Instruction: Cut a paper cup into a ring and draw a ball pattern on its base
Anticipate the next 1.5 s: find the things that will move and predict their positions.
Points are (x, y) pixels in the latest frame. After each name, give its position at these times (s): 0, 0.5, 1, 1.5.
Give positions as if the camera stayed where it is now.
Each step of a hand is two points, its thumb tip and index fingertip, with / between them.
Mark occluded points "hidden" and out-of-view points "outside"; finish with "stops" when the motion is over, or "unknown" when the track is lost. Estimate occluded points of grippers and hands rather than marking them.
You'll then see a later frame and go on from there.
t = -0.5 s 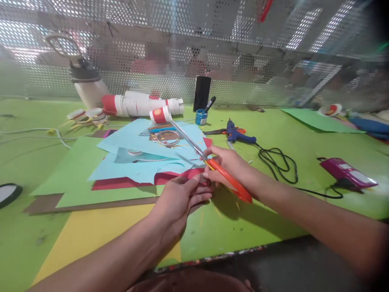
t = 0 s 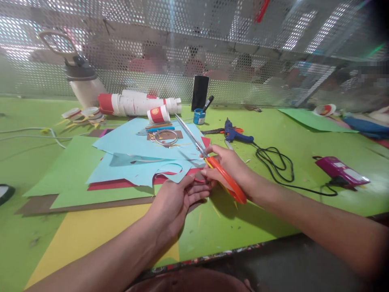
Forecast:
red and yellow scissors: (208, 159) (207, 159) (207, 160) (277, 202)
right hand: (202, 173)/(201, 159) (203, 172)/(201, 159) (204, 174)/(201, 160) (277, 214)/(270, 198)

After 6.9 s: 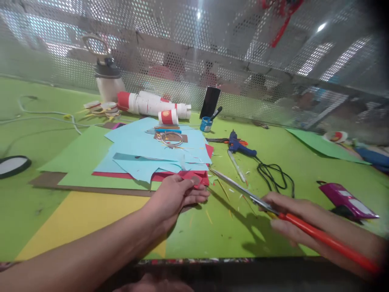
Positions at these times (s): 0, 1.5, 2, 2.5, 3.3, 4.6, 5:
red and yellow scissors: hidden (241, 164) (241, 175) (242, 181) (227, 165) (223, 179) (237, 199)
large red paper sheet: (167, 175) (155, 170) (148, 173) (146, 174) (149, 173) (146, 179) (146, 181)
small brown paper disc: (196, 180) (183, 182) (182, 183) (183, 184) hidden hidden hidden
left hand: (198, 181)/(201, 186) (187, 177)/(184, 185) (188, 181)/(182, 189) (190, 182)/(184, 189) (187, 180)/(182, 189) (178, 186)/(176, 190) (177, 188)/(178, 190)

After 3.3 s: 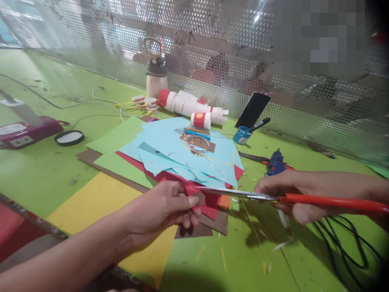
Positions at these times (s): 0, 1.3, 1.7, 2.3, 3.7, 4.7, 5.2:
red and yellow scissors: (267, 198) (257, 217) (277, 258) (281, 266) (249, 199) (272, 234) outside
large red paper sheet: (167, 177) (162, 182) (162, 185) hidden (158, 182) (153, 179) (159, 188)
left hand: (207, 201)/(198, 208) (195, 203)/(192, 207) (193, 204)/(193, 208) unknown
right hand: (288, 221)/(267, 211) (275, 237)/(255, 227) outside/(271, 264) outside/(272, 277) (227, 209)/(239, 196) (246, 246)/(257, 233) outside

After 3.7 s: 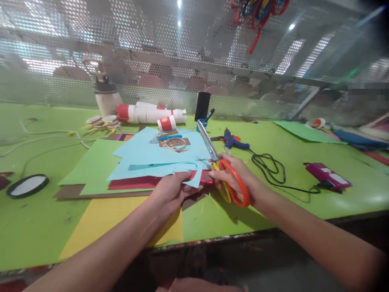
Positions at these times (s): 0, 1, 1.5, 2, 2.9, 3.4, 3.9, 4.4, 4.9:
red and yellow scissors: (217, 162) (234, 174) (256, 234) (236, 233) (230, 227) (230, 228) (231, 228) (231, 223) (266, 195)
large red paper sheet: (155, 182) (150, 181) (156, 187) (160, 199) (155, 206) (158, 206) (159, 207) (158, 208) (209, 189)
light blue paper sheet with cutouts: (157, 170) (155, 168) (159, 168) (158, 174) (157, 177) stops
left hand: (196, 172)/(198, 168) (189, 167)/(189, 162) (196, 165)/(194, 160) (202, 171)/(203, 171) (203, 171)/(203, 173) (202, 172)/(203, 174) (200, 172)/(201, 172) (195, 171)/(194, 168) (191, 171)/(190, 172)
right hand: (208, 174)/(212, 164) (225, 188)/(228, 179) (242, 238)/(242, 238) (226, 235)/(227, 236) (218, 228)/(221, 231) (216, 230)/(220, 232) (215, 229)/(220, 233) (221, 224)/(232, 246) (257, 207)/(263, 204)

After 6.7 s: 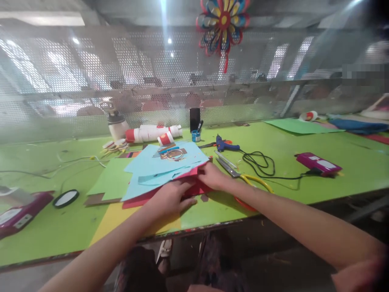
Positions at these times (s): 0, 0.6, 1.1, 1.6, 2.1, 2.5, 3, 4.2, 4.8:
large red paper sheet: (190, 180) (180, 178) (164, 191) stops
small brown paper disc: (204, 198) (204, 198) (204, 198) (197, 187) (190, 176) (184, 167) (174, 169) (172, 174) (168, 192)
small red paper square: hidden (207, 163) (215, 160) (215, 160) (214, 163) (190, 166) (178, 173) (174, 174) (168, 191)
left hand: (196, 200)/(198, 186) (182, 186)/(182, 191) (203, 198)/(205, 201) (203, 203)/(207, 211) (205, 189)/(204, 190) (188, 166)/(186, 163) (176, 169)/(175, 170) (176, 172)/(172, 173) (161, 184)/(162, 186)
right hand: (191, 173)/(191, 172) (203, 166)/(205, 165) (208, 162)/(209, 162) (209, 162)/(209, 162) (209, 161)/(207, 163) (186, 163)/(190, 169) (172, 166)/(171, 162) (172, 173)/(177, 180) (169, 194)/(178, 198)

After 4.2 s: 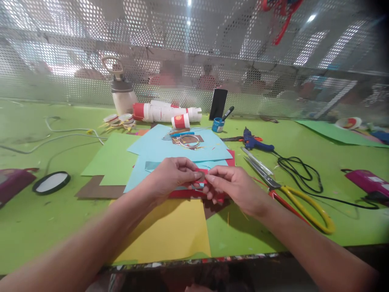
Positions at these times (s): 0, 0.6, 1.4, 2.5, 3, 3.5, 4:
small brown paper disc: (201, 177) (195, 203) (190, 218) stops
small red paper square: (205, 177) (195, 202) (190, 218) stops
left hand: (208, 175)/(198, 174) (186, 191)/(185, 190) (187, 246)/(188, 230) (194, 249)/(192, 224) (196, 243)/(194, 219) (194, 243)/(194, 216) (179, 235)/(188, 223)
right hand: (203, 176)/(206, 185) (197, 206)/(208, 212) (203, 212)/(209, 225) (206, 225)/(194, 216) (208, 225)/(195, 220) (208, 224)/(193, 218) (209, 223)/(197, 221)

